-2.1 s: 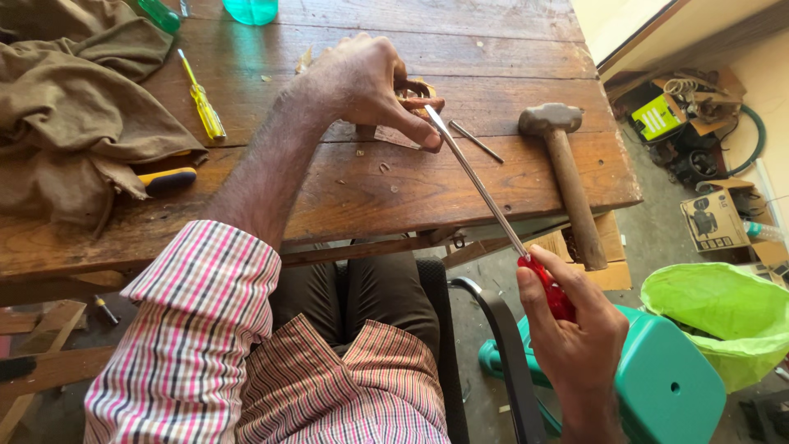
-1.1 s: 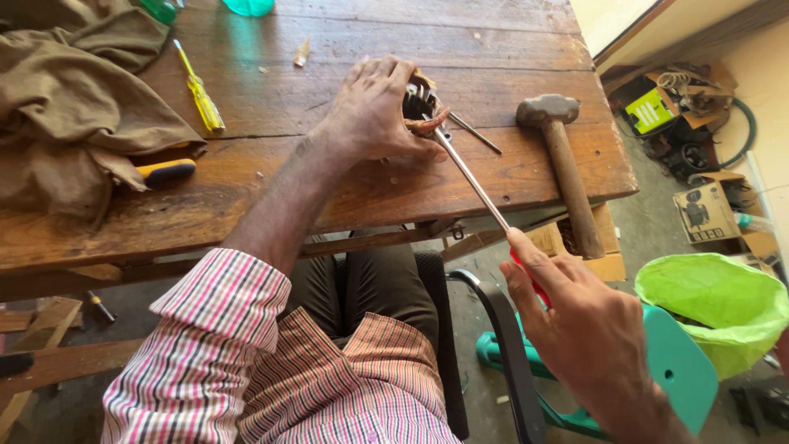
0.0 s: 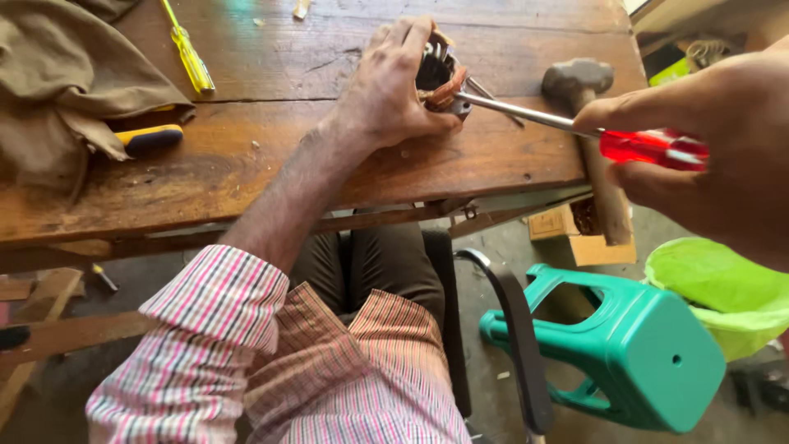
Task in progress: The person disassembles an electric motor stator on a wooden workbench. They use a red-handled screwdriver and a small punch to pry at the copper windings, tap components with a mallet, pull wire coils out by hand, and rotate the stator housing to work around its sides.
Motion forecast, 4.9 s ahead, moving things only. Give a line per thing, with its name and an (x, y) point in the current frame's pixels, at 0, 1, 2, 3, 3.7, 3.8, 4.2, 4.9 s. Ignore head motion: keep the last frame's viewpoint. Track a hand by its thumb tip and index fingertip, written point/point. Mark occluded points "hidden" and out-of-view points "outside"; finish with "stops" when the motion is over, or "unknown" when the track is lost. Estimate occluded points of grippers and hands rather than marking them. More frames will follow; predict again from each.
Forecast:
square motor stator: (436, 81) (430, 39) (474, 50) (404, 33) (397, 12) (395, 10) (378, 41) (385, 14)
red-handled screwdriver: (579, 128) (619, 94) (590, 66) stops
thin metal punch: (493, 100) (493, 100) outside (416, 40) (388, 60) (386, 55) (403, 18) (396, 27)
wooden-handled mallet: (589, 142) (589, 142) (589, 142) (589, 142) (589, 142) (589, 142) (589, 142) (602, 112)
left hand: (460, 124)/(445, 26) (463, 106)/outside (502, 99)/(482, 24) (374, 31)/outside (384, 14)/outside (385, 10)/outside outside outside
right hand: (602, 173)/(564, 132) (621, 142)/(643, 111) outside (473, 8)/outside (406, 14)/(421, 18) (405, 9)/(420, 13) outside (600, 122)/(622, 128)

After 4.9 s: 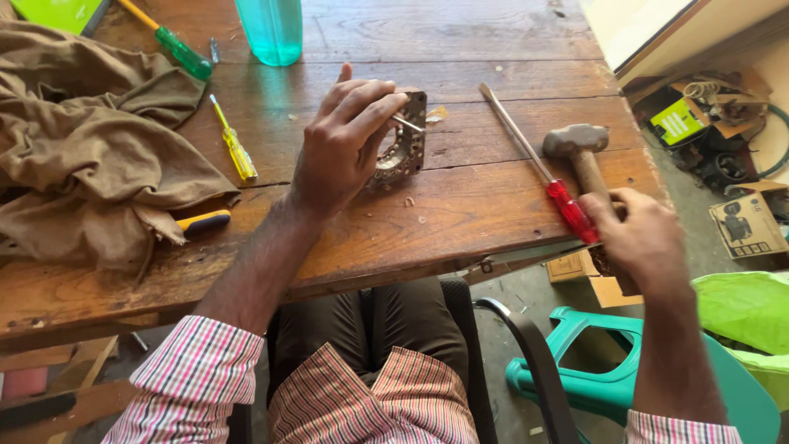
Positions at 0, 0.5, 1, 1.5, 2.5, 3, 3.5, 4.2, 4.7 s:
thin metal punch: (406, 122) (402, 120) (405, 121) (406, 125) (390, 104) (399, 114) (403, 119) (405, 121) (409, 141)
wooden-handled mallet: (592, 187) (639, 184) (540, 235) (469, 199) (513, 204) (529, 204) (468, 185) (519, 201) (572, 181)
left hand: (395, 116)/(402, 95) (390, 115)/(402, 90) (393, 119)/(406, 94) (390, 117)/(402, 89) (377, 111)/(382, 84) (388, 117)/(397, 90) (388, 113)/(396, 89) (403, 121)/(402, 96) (412, 138)/(373, 72)
right hand: (590, 199)/(612, 201) (647, 195)/(624, 206) (477, 251)/(462, 271) (442, 228)/(442, 241) (469, 236)/(464, 254) (468, 220)/(464, 244) (444, 221)/(444, 240) (464, 224)/(456, 234) (536, 223)/(538, 231)

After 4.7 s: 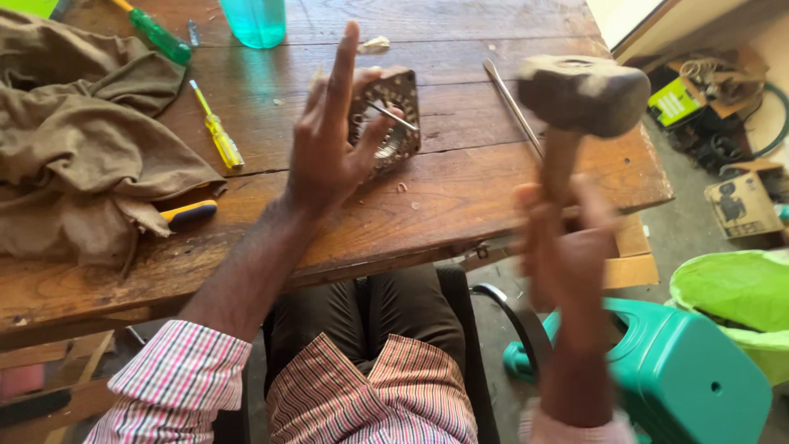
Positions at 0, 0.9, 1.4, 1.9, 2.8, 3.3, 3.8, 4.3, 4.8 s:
square motor stator: (386, 120) (380, 124) (387, 142) (387, 145) (369, 150) (383, 148) (378, 104) (394, 114) (395, 103)
thin metal punch: (392, 116) (391, 142) (436, 194) (411, 151) (360, 64) hidden hidden hidden (475, 228)
wooden-handled mallet: (562, 154) (592, 163) stops
copper wire coil loop: hidden hidden hidden hidden hidden (349, 114) (370, 53) (414, 65) (405, 64)
left hand: (397, 114)/(350, 41) (405, 172)/(334, 37) (355, 146)/(366, 139) (379, 176)/(360, 181) (357, 161)/(347, 166) (348, 164)/(346, 150) (352, 74)/(360, 87) (408, 80)/(399, 49) (401, 97)/(396, 23)
right hand: (526, 199)/(528, 209) (404, 166)/(405, 134) (472, 225)/(460, 223) (418, 85)/(420, 56) (362, 84)/(346, 55) (381, 53)/(382, 60) (413, 55)/(398, 51) (504, 115)/(488, 99) (516, 215)/(503, 197)

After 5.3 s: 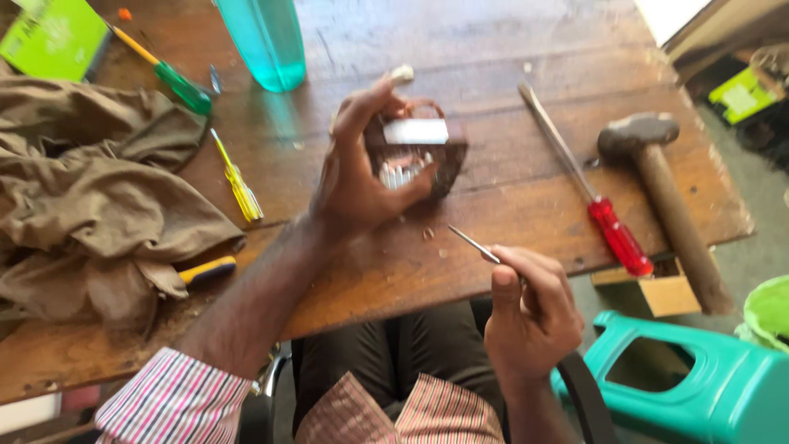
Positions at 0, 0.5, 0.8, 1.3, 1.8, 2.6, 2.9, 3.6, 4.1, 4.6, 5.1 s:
square motor stator: (414, 158) (418, 162) (424, 168) (422, 156) (421, 143) (419, 152) (420, 150) (419, 152) (422, 148) (424, 147) (429, 151)
thin metal punch: (476, 245) (495, 196) (498, 201) (427, 162) (417, 149) (422, 127) (436, 126) stops
wooden-handled mallet: (662, 191) (662, 191) (662, 191) (662, 191) (662, 191) (662, 191) (662, 191) (681, 187) (585, 260) (550, 264) (493, 229)
left hand: (431, 168)/(385, 90) (433, 181)/(399, 107) (435, 178)/(408, 112) (431, 155)/(422, 94) (425, 145)/(419, 90) (428, 137)/(435, 94) (429, 129)/(439, 105) (425, 126)/(431, 113) (422, 124)/(430, 112) (418, 124)/(429, 107) (429, 115)/(441, 92)
right hand: (499, 266)/(507, 251) (509, 209)/(516, 198) (510, 212)/(519, 200) (437, 193)/(444, 178) (430, 177)/(432, 163) (426, 143)/(433, 129) (483, 159)/(508, 110) (672, 187)/(679, 215) (530, 288)/(531, 279) (483, 263)/(482, 281) (462, 254)/(475, 264)

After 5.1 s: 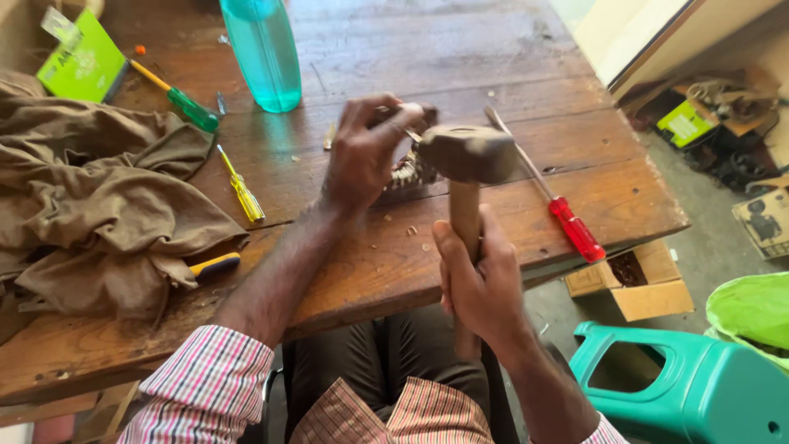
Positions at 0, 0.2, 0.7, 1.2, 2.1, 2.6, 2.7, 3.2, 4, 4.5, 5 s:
square motor stator: (409, 154) (410, 153) (412, 153) (407, 147) (403, 145) (403, 142) (405, 145) (410, 155) (423, 164) (428, 170) (428, 174)
thin metal punch: (413, 136) (422, 140) (421, 139) (409, 126) (403, 126) (393, 124) (397, 122) (407, 152) (422, 196) (428, 210) (431, 204)
wooden-handled mallet: (465, 210) (524, 207) (551, 242) (496, 233) (442, 214) (465, 211) (484, 231) (436, 205) (600, 161) (602, 182) (602, 182)
copper wire coil loop: hidden hidden hidden hidden hidden (391, 90) (395, 88) (408, 90) (421, 105) (431, 113) (423, 115)
left hand: (408, 125)/(417, 105) (412, 130)/(424, 109) (416, 131)/(426, 108) (405, 123)/(411, 98) (398, 124)/(404, 95) (394, 122)/(399, 90) (399, 124)/(402, 93) (411, 138)/(407, 91) (418, 181)/(415, 175) (422, 195)/(423, 180) (438, 188)/(429, 176)
right hand: (440, 232)/(452, 243) (481, 230)/(483, 240) (499, 251)/(496, 258) (456, 231)/(451, 243) (415, 234)/(425, 244) (432, 230)/(441, 232) (444, 232)/(455, 232) (407, 229)/(415, 237) (577, 177)/(614, 164) (402, 280)/(400, 276) (406, 123)/(412, 96)

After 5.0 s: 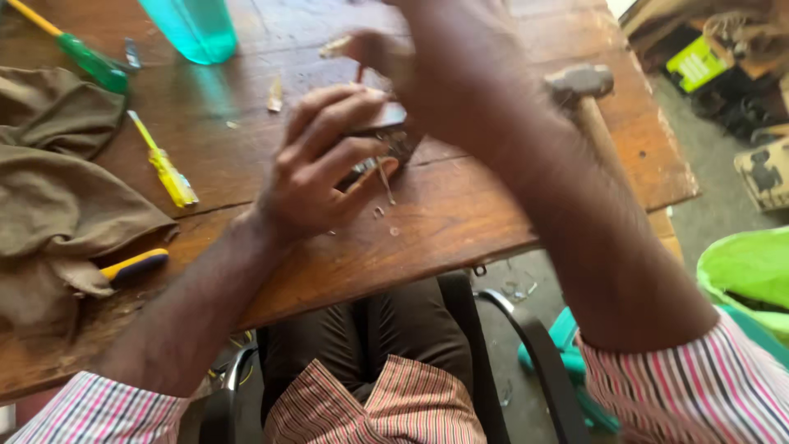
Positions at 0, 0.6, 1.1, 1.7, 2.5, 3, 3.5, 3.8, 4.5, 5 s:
square motor stator: (382, 142) (390, 136) (353, 126) (365, 130) (365, 124) (365, 124) (365, 117) (358, 114) (367, 100) (377, 106)
thin metal punch: (385, 181) (388, 185) (330, 166) hidden hidden hidden (460, 135) (441, 143) (436, 139) (439, 133)
copper wire coil loop: (364, 64) outside hidden hidden hidden hidden hidden hidden hidden hidden
left hand: (393, 161)/(380, 146) (399, 170)/(377, 158) (340, 139)/(349, 137) (369, 171)/(380, 161) (421, 241)/(409, 204) (422, 196)/(419, 139) (367, 102)/(367, 53) (353, 93)/(345, 39) (386, 98)/(364, 38) (405, 106)/(384, 50)
right hand: (340, 76)/(346, 36) (452, 15)/(447, 10) outside (567, 279)/(573, 276) (586, 272)/(594, 267) (409, 181)/(420, 153) (427, 143)/(490, 112) (423, 151)/(474, 123) (427, 144)/(458, 141) (434, 140)/(452, 126)

